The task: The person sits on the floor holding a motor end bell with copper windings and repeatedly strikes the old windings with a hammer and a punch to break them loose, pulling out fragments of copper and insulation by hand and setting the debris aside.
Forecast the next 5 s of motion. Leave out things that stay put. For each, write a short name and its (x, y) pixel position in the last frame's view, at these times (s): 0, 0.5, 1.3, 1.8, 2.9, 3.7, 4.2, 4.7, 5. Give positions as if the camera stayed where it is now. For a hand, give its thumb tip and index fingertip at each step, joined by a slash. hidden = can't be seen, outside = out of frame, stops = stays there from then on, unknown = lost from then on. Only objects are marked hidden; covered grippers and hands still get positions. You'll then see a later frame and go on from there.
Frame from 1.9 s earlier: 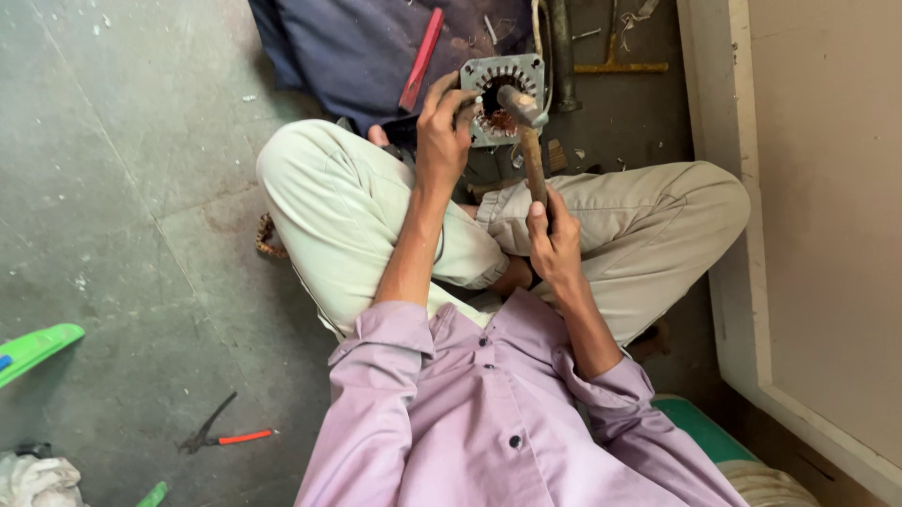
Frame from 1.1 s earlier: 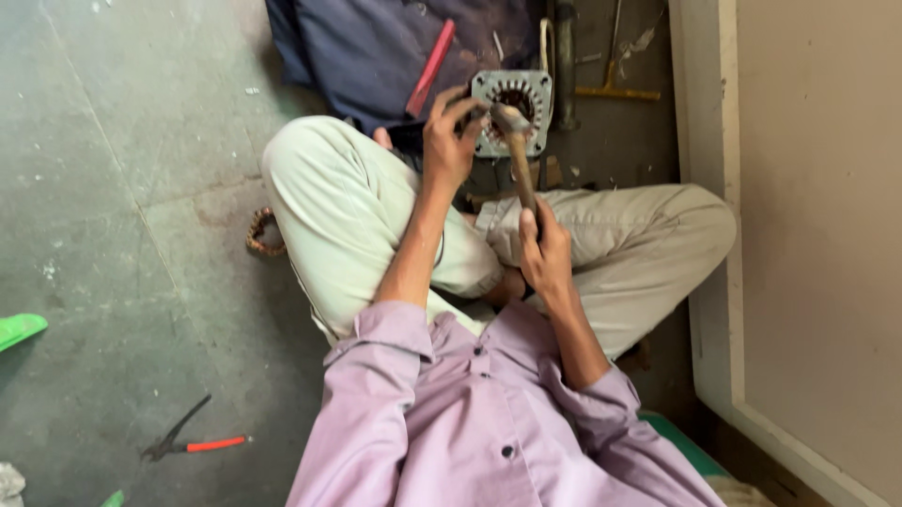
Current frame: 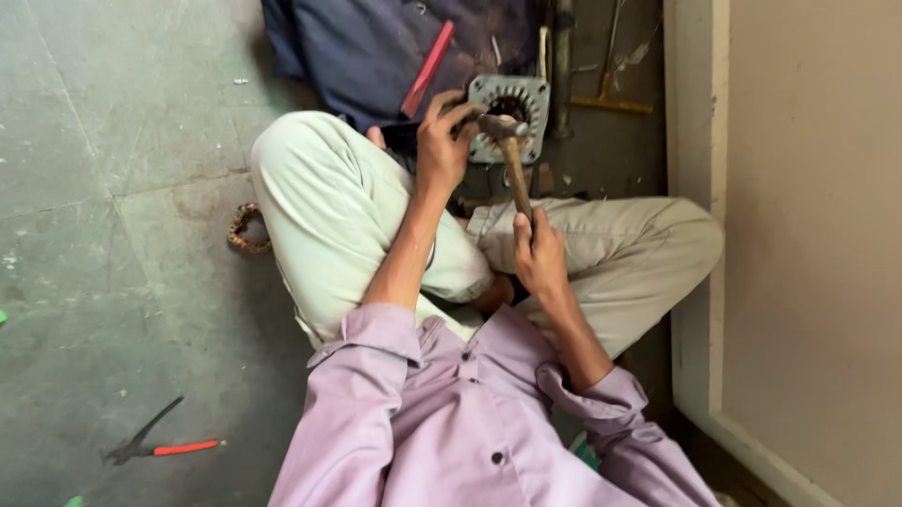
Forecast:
wooden-handled hammer: (514, 172) (550, 178) (588, 174) (556, 176) (577, 235) (549, 218) (579, 187) (574, 190) (564, 189)
thin metal punch: (475, 118) (476, 120) (457, 136) (462, 133) (482, 140) (479, 140) (473, 137) (464, 128) (465, 128)
left hand: (479, 122)/(481, 105) (482, 122)/(477, 104) (463, 139)/(460, 131) (465, 143)/(464, 126) (468, 143)/(481, 132) (466, 144)/(482, 129) (475, 137)/(475, 126) (465, 134)/(466, 122) (463, 135)/(466, 123)
right hand: (533, 233)/(534, 232) (541, 227)/(537, 235) (578, 214)/(552, 219) (550, 217)/(534, 220) (546, 255)/(543, 257) (532, 250)/(530, 252) (572, 237)/(552, 242) (568, 232)/(544, 240) (561, 231)/(539, 240)

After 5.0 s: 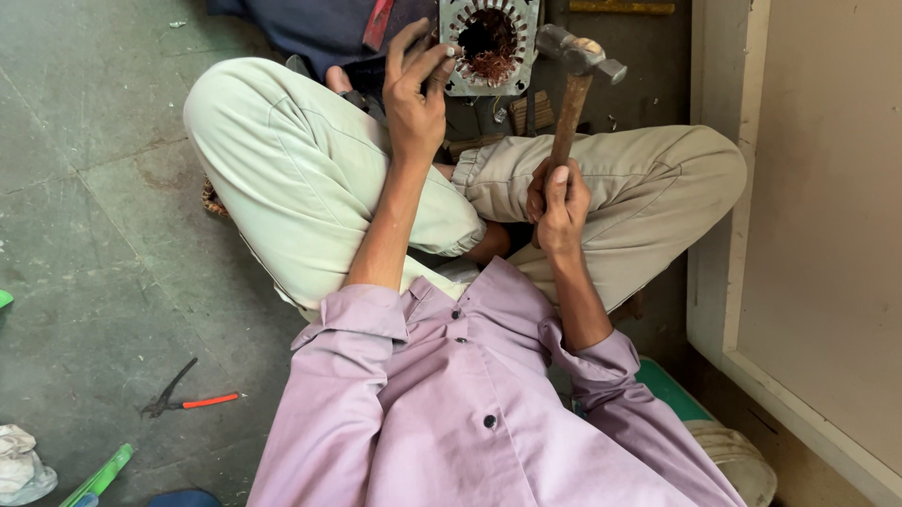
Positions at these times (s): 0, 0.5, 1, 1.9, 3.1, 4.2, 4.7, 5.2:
wooden-handled hammer: (567, 120) (522, 125) (563, 150) (633, 123) (570, 40) (593, 137) (691, 175) (550, 114)
thin metal punch: (451, 54) (463, 60) (473, 58) (478, 55) (493, 62) (496, 60) (501, 56) (494, 59)
left hand: (450, 63)/(451, 47) (456, 61)/(457, 47) (468, 58)/(470, 44) (472, 60)/(473, 40) (494, 64)/(491, 47) (497, 60)/(497, 46) stops
right hand: (564, 169)/(540, 179) (527, 167)/(526, 175) (545, 183)/(544, 185) (609, 187)/(587, 183) (542, 95)/(547, 111) (578, 188)/(575, 184) (600, 193)/(591, 182) (561, 195)/(565, 192)

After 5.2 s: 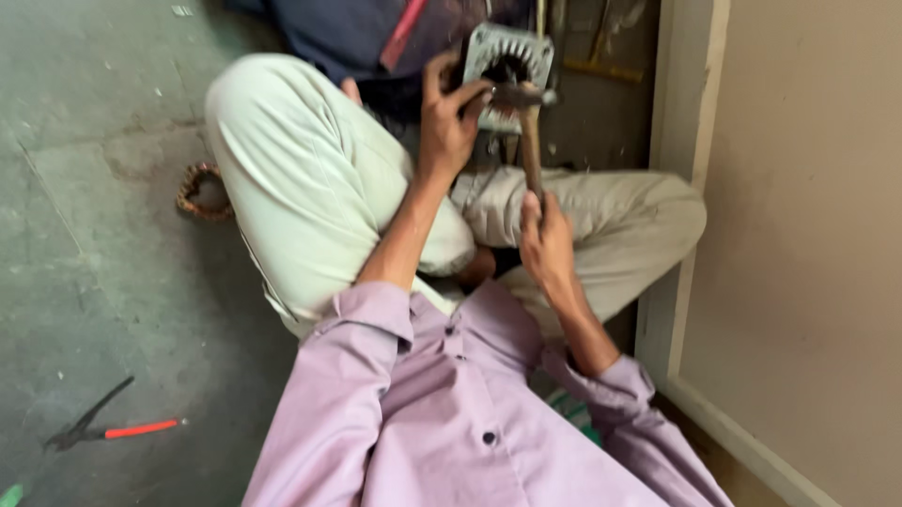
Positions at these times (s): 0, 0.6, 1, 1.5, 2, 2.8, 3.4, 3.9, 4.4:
wooden-handled hammer: (531, 152) (635, 144) (588, 90) (540, 110) (527, 111) (522, 108) (537, 99) (533, 165) (518, 184)
thin metal punch: (483, 96) (496, 100) (484, 104) (408, 89) (417, 105) (430, 116) (434, 115) (465, 110) (471, 116)
square motor stator with copper windings: (506, 77) (506, 77) (506, 77) (494, 88) (488, 86) (487, 85) (492, 82) (505, 83) (509, 81)
left hand: (488, 93)/(490, 79) (498, 99)/(501, 82) (487, 102)/(487, 90) (426, 89)/(426, 78) (434, 106)/(427, 100) (439, 118)/(434, 109) (439, 118)/(441, 108) (463, 120)/(470, 97) (472, 117)/(476, 106)
right hand: (537, 226)/(539, 224) (600, 196)/(578, 211) (570, 96)/(564, 107) (510, 111)/(525, 113) (499, 110)/(514, 114) (496, 108)/(510, 111) (521, 101)/(517, 102) (538, 209)/(524, 217) (524, 223)/(518, 230)

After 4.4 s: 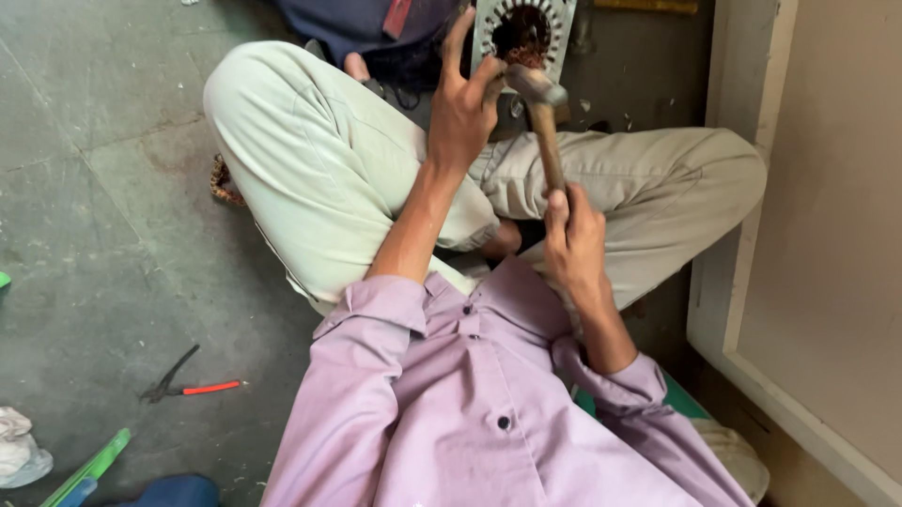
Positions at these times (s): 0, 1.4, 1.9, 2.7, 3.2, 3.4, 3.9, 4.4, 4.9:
wooden-handled hammer: (548, 148) (531, 138) (589, 5) (524, 28) (537, 25) (544, 23) (574, 2) (538, 78) (527, 93)
thin metal punch: (496, 76) (479, 73) (469, 63) (436, 42) (444, 43) (438, 47) (460, 33) stops
square motor stator with copper windings: (523, 37) (513, 40) (508, 35) (478, 22) (485, 24) (487, 26) (491, 24) stops
left hand: (497, 77)/(500, 64) (484, 74)/(486, 56) (478, 69)/(476, 52) (447, 43)/(434, 35) (449, 45)/(440, 34) (447, 49)/(442, 33) (458, 42)/(459, 9) (462, 44)/(464, 21) (458, 43)/(467, 17)
right hand: (555, 191)/(551, 198) (536, 175)/(536, 174) (548, 26)/(560, 37) (495, 64)/(506, 66) (506, 57)/(516, 64) (513, 57)/(521, 56) (538, 56)/(542, 46) (544, 140)/(532, 130) (547, 160)/(556, 136)

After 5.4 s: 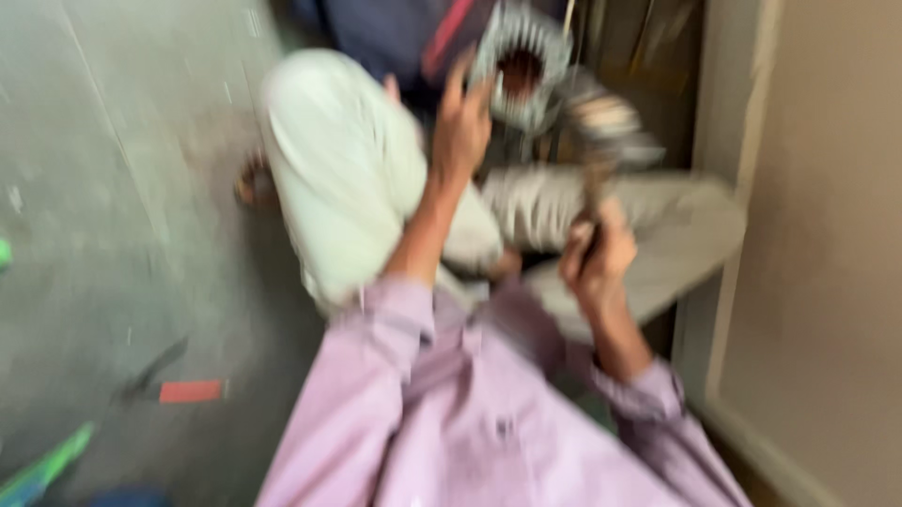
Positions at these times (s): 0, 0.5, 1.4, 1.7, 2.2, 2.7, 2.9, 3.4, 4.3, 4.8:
wooden-handled hammer: (596, 183) (534, 146) (568, 134) (555, 137) (571, 168) (678, 182) (542, 154) (566, 168) (550, 170) (705, 221)
thin metal punch: (495, 82) (485, 87) (473, 84) (480, 89) (494, 94) (502, 93) (491, 93) (493, 103) (491, 107) (488, 112)
left hand: (484, 93)/(493, 69) (482, 95)/(491, 75) (480, 89)/(478, 80) (482, 97)/(482, 84) (484, 103)/(494, 86) (480, 109)/(496, 86) (488, 107)/(495, 91) (489, 112)/(491, 93) (493, 112)/(495, 99) (491, 118)/(492, 104)
right hand: (571, 213)/(581, 191) (553, 208)/(563, 182) (558, 183)/(548, 176) (550, 186)/(542, 177) (571, 216)/(581, 194) (610, 211)/(612, 196) (559, 208)/(566, 189) (562, 215)/(562, 200) (575, 229)/(585, 204) (597, 251)/(602, 233)

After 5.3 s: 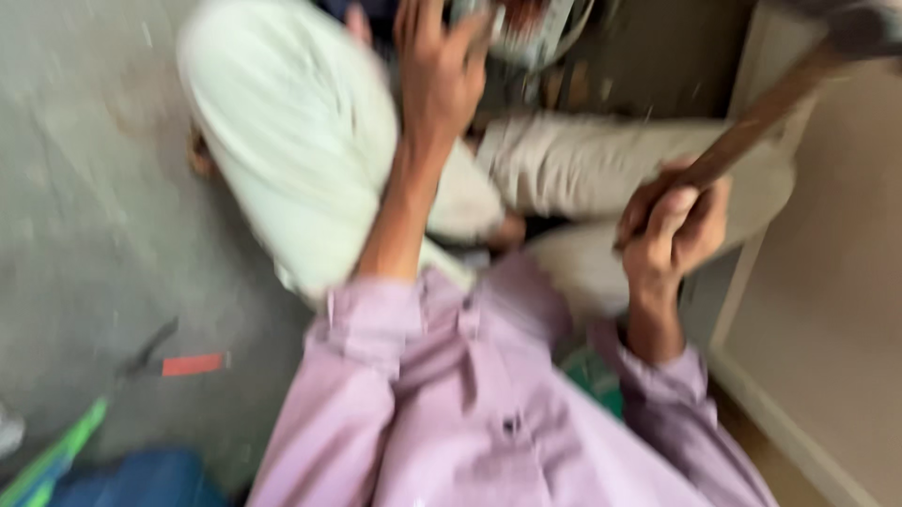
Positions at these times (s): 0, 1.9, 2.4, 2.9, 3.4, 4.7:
wooden-handled hammer: (754, 124) (566, 92) (667, 128) (669, 86) (574, 59) (564, 115)
thin metal punch: hidden (491, 11) (489, 10) (487, 9) (485, 7) (507, 24)
right hand: (684, 193)/(664, 171) (586, 174)/(592, 159) (576, 204)/(588, 186) (628, 137)/(624, 135) (561, 118)/(562, 118) (575, 177)/(590, 156)

